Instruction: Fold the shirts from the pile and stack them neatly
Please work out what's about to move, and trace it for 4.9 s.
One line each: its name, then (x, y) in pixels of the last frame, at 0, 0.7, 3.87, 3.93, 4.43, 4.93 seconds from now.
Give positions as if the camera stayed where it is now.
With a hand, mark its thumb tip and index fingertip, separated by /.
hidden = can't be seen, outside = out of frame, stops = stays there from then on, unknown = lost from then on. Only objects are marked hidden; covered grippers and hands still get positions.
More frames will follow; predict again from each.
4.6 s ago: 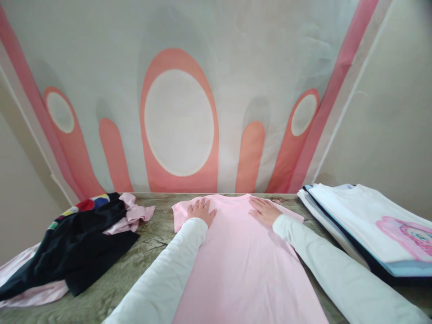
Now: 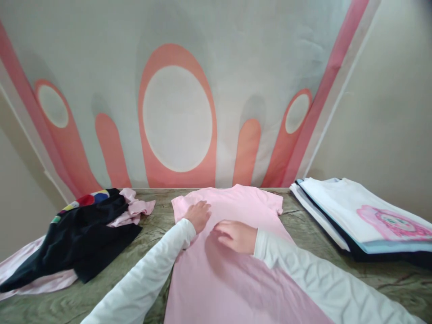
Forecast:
light pink T-shirt: (231, 254) (235, 246) (231, 242) (232, 242) (225, 241) (220, 240)
left hand: (209, 213)/(210, 206) (219, 223)/(218, 210) unknown
right hand: (220, 242)/(212, 233) (283, 204)/(282, 199) (276, 198)/(277, 197) (276, 196)/(277, 195) unknown

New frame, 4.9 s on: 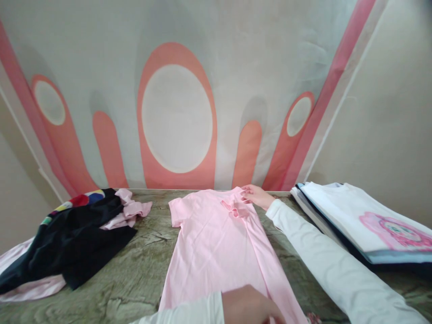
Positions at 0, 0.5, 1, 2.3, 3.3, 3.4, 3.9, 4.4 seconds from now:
light pink T-shirt: (217, 245) (225, 253) (231, 265) (233, 261) (233, 260) (233, 260) (233, 261) (228, 255)
left hand: outside (233, 200)/(222, 194) (229, 203)/(222, 191) (221, 193)/(222, 189) (234, 201)/(226, 186) (233, 203)/(225, 186) (231, 202)/(226, 189) (219, 196)/(217, 189)
right hand: (242, 196)/(241, 190) (284, 281)/(276, 275) outside outside outside outside (279, 254)/(266, 246) (254, 224)/(245, 213)

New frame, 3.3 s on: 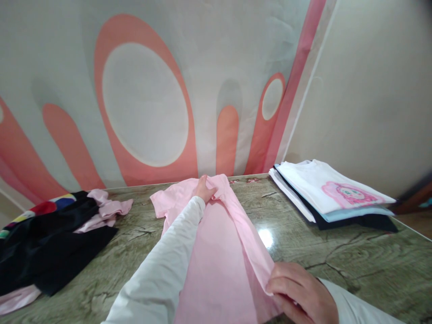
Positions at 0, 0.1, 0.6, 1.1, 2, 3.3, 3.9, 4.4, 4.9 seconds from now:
left hand: (216, 189)/(207, 176) (215, 190)/(207, 176) (214, 190)/(208, 179) (202, 186)/(199, 179) (230, 211)/(228, 212) (225, 210)/(228, 207) (219, 205)/(222, 200) stops
right hand: (278, 298)/(269, 297) (276, 300)/(267, 299) (253, 228)/(243, 223) (234, 207)/(226, 199) (235, 204)/(229, 202) (237, 204)/(231, 203) (242, 228)/(242, 229) (249, 236)/(251, 240) (241, 229)/(231, 231)

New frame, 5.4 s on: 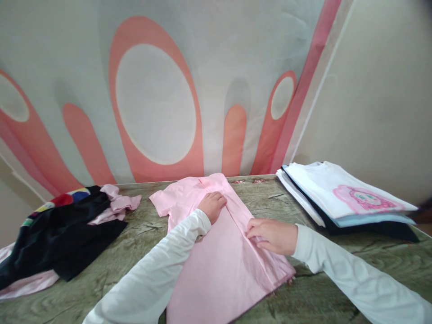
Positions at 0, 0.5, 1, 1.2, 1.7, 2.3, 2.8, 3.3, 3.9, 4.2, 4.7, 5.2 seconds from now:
left hand: (226, 205)/(227, 204) (245, 242)/(244, 240) (248, 247)/(254, 246) (247, 249)/(256, 247) (249, 254)/(257, 248) (251, 264)/(264, 255) (255, 271)/(269, 263) (258, 269)/(264, 256) (250, 253)/(253, 231) (252, 237)/(255, 223) (247, 218)/(249, 205) (246, 212)/(247, 205)
right hand: (260, 245)/(248, 243) (261, 228)/(255, 231) (267, 229)/(261, 229) (263, 233)/(261, 233) (268, 247)/(274, 245) (291, 268)/(293, 262) (283, 246)/(282, 248) (269, 241)/(259, 241) (257, 220)/(249, 213) (258, 204)/(250, 202) (255, 192)/(253, 187) (250, 185)/(247, 183)

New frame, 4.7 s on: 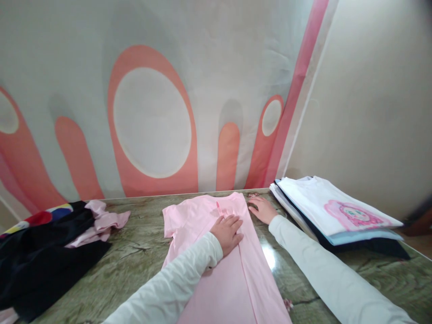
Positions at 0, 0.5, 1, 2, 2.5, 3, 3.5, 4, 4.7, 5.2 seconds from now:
left hand: (243, 237)/(244, 223) (241, 230)/(243, 223) (235, 226)/(235, 215) (225, 214)/(226, 210) (227, 214)/(227, 204) (229, 220)/(225, 199) (229, 222)/(221, 202) (226, 223)/(233, 213) (218, 220)/(228, 218) (216, 218)/(222, 212)
right hand: (250, 207)/(248, 203) (245, 200)/(242, 198) (240, 203)/(236, 197) (244, 202)/(242, 202) (245, 201)/(242, 198) (243, 203)/(239, 198) (243, 202)/(240, 197) (236, 206)/(234, 197) (232, 223)/(232, 222) (232, 230)/(231, 228)

